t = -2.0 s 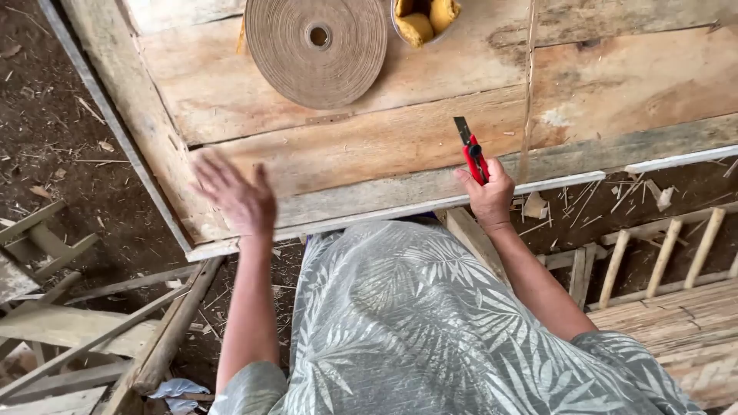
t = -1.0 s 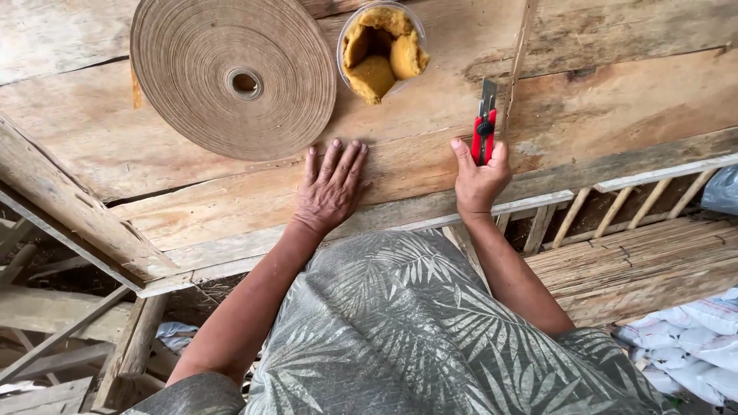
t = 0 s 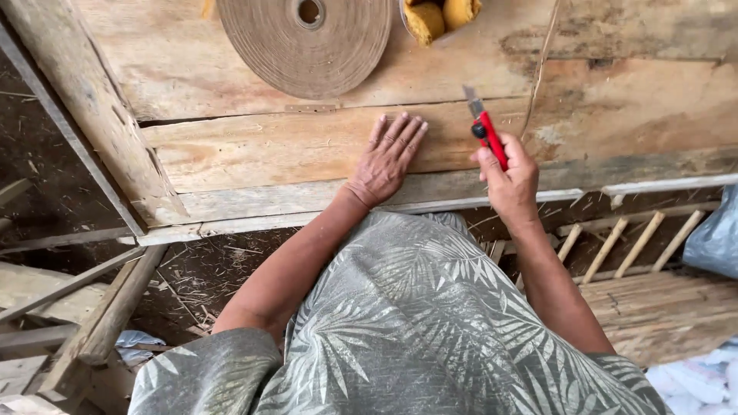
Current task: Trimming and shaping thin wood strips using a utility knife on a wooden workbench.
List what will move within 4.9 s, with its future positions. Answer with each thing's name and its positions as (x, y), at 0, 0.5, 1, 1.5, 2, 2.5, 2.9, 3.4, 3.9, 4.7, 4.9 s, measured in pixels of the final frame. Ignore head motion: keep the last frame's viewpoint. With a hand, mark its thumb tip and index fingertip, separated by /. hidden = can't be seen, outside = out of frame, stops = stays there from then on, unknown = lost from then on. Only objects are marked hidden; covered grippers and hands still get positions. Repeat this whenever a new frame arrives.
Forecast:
red utility knife: (485, 130) (417, 118) (384, 112) (387, 113) (399, 113) (416, 112) (433, 112) (456, 113) (476, 114) (504, 112) (514, 110)
left hand: (406, 154)/(427, 127) (418, 162)/(421, 139) (410, 169)/(412, 160) (412, 168)/(416, 154) (413, 161)/(420, 141) (420, 161)/(421, 140) (422, 161)/(422, 134) (424, 157)/(426, 126) stops
right hand: (483, 147)/(483, 140) (433, 126)/(421, 108) (401, 122)/(389, 105) (403, 123)/(391, 104) (415, 124)/(404, 104) (432, 122)/(423, 106) (451, 122)/(441, 106) (473, 124)/(464, 107) (493, 124)/(482, 107) (523, 123)/(513, 105) (533, 122)/(523, 104)

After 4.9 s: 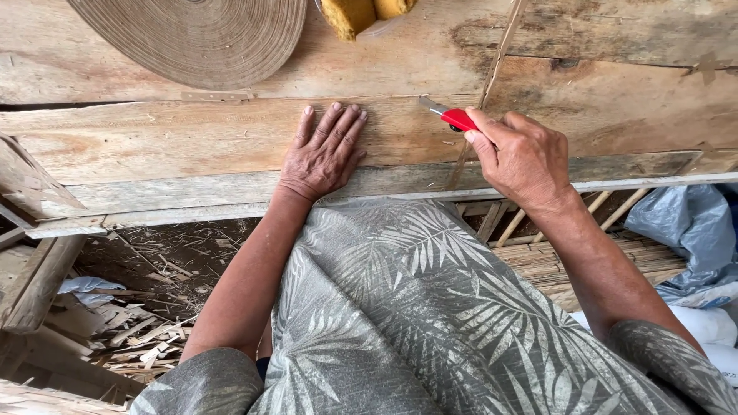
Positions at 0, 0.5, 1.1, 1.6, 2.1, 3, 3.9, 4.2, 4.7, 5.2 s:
red utility knife: (458, 119) (516, 135) (392, 126) (386, 98) (382, 86) (383, 80) (500, 217) (461, 152) (450, 132) (595, 135)
long thin tan wood veneer strip: (248, 136) (248, 136) (248, 136) (248, 136) (248, 136) (248, 136) (248, 136) (265, 137) (266, 133) (278, 149)
left hand: (364, 152)/(366, 116) (366, 152)/(368, 116) (368, 147)/(368, 110) (368, 148)/(371, 111) (356, 144)/(370, 118) (346, 82)/(340, 93) (277, 243)/(279, 237) (370, 151)/(373, 118) (365, 146)/(366, 103) (245, 134)/(242, 117)
right hand: (476, 136)/(468, 113) (514, 155)/(520, 129) (406, 132)/(399, 113) (410, 98)/(399, 93) (398, 93)/(394, 75) (404, 82)/(404, 81) (489, 216)/(490, 219) (454, 153)/(461, 149) (454, 140)/(459, 133) (564, 147)/(566, 141)

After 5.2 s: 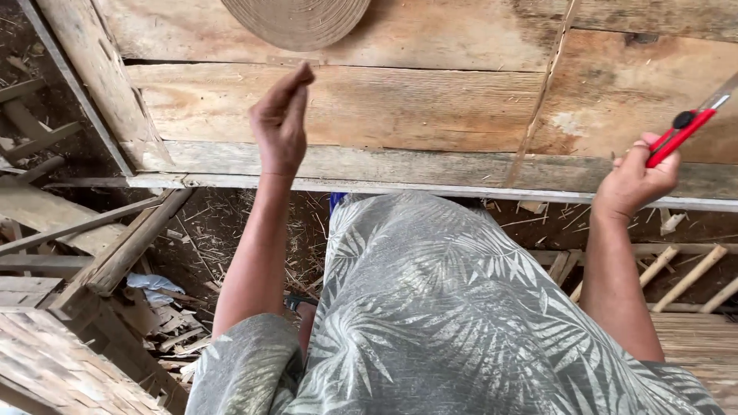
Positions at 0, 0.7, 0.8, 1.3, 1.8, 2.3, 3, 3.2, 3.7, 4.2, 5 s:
red utility knife: (683, 130) (664, 173) (669, 153) (624, 66) (616, 84) stops
large roll of brown paper tape: (296, 14) (296, 14) (296, 14) (296, 14) (296, 14) outside outside outside outside outside outside
left hand: (307, 89)/(307, 70) (422, 108)/(421, 71) (426, 117)/(421, 69) (320, 85)/(288, 58) outside outside outside outside (228, 6)/(235, 3) (249, 69)/(258, 66) (223, 25)/(226, 30)
right hand: (642, 147)/(645, 140) (630, 178)/(634, 173) (645, 157)/(646, 157) (594, 89)/(631, 81) (382, 73)/(387, 34) (325, 34)/outside outside (286, 10)/outside outside (236, 2)/outside (217, 17)/outside

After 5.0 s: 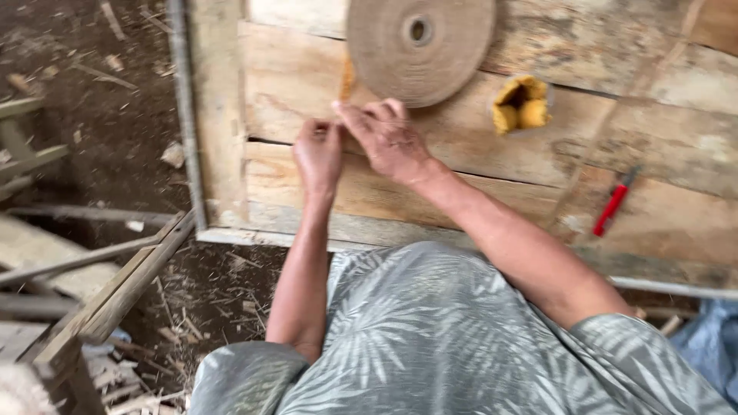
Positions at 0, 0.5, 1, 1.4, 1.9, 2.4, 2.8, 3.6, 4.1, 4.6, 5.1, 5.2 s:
red utility knife: (615, 203) (618, 187) (642, 197) (395, 145) (370, 128) (378, 132) (392, 136) (376, 130) (387, 129) (395, 119) stops
short strip of perforated brown tape: hidden hidden hidden hidden hidden hidden hidden hidden (352, 165) (436, 218) (497, 195) (505, 182)
left hand: (336, 124)/(334, 126) (331, 118)/(328, 127) (336, 115)/(331, 125) (340, 120)/(336, 127) (336, 118)/(332, 130) (337, 118)/(335, 128) (339, 119)/(331, 131) (339, 121)/(330, 132) (357, 160)/(353, 149) (428, 210)/(422, 192) (479, 202)/(470, 174) (485, 196)/(477, 167)
right hand: (359, 130)/(335, 112) (601, 196)/(628, 185) (643, 218)/(649, 204) (397, 162)/(397, 154) (382, 136)/(378, 121) (393, 141)/(388, 125) (400, 146)/(397, 128) (390, 142)/(384, 126) (403, 157)/(403, 135) (445, 215)/(444, 215) (515, 186)/(516, 189) (522, 172)/(526, 177)

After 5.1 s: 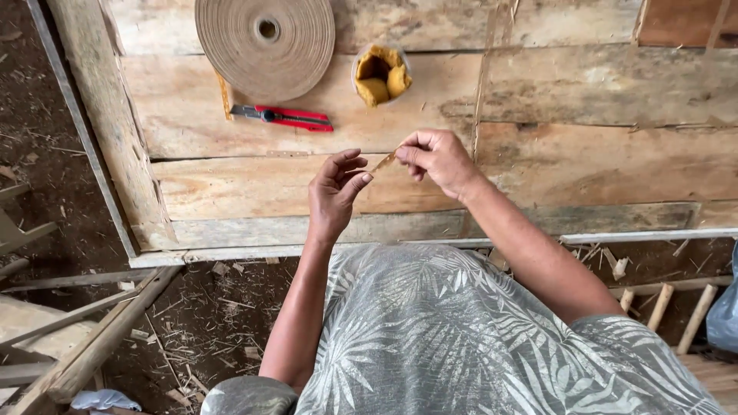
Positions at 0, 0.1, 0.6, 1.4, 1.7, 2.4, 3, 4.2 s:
short strip of perforated brown tape: (384, 163) (383, 148) (386, 102) hidden hidden hidden hidden outside
left hand: (368, 173)/(355, 149) (369, 165)/(356, 140) (370, 119)/(361, 78) (376, 91)/(368, 45) (372, 91)/(367, 48) (378, 76)/(371, 54) (383, 80)/(372, 55) outside
right hand: (396, 150)/(399, 153) (394, 134)/(399, 138) (409, 82)/(408, 86) (381, 81)/(382, 75) (381, 70)/(380, 75) (384, 55)/(392, 70) (403, 33)/(404, 41) outside

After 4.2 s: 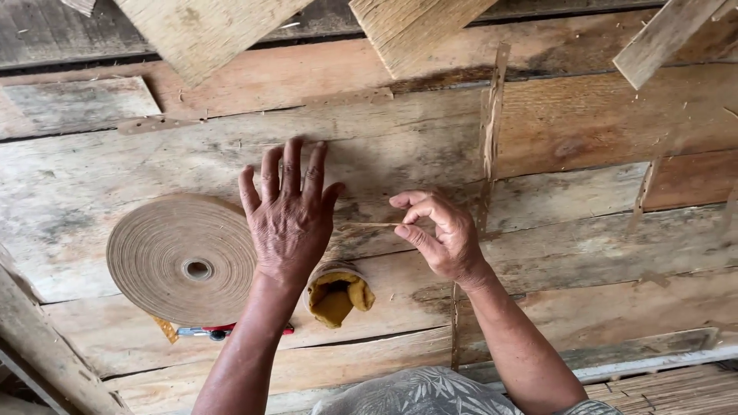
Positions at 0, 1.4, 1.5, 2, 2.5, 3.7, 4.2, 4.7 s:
short strip of perforated brown tape: (371, 224) (388, 209) (384, 205) (469, 273) (462, 348) (393, 320) (391, 328) (392, 334)
left hand: (341, 184)/(321, 140) (337, 186)/(297, 145) (335, 186)/(295, 144) (310, 347)/(305, 335) (377, 360)/(365, 339) (385, 347)/(354, 323) (375, 346)/(358, 320) (370, 353)/(357, 328)
right hand: (394, 224)/(405, 224) (416, 214)/(425, 213) (414, 211)/(423, 210) (494, 290)/(506, 290) (484, 364)/(491, 361) (412, 328)/(417, 325) (409, 339)/(416, 336) (411, 344)/(416, 345)

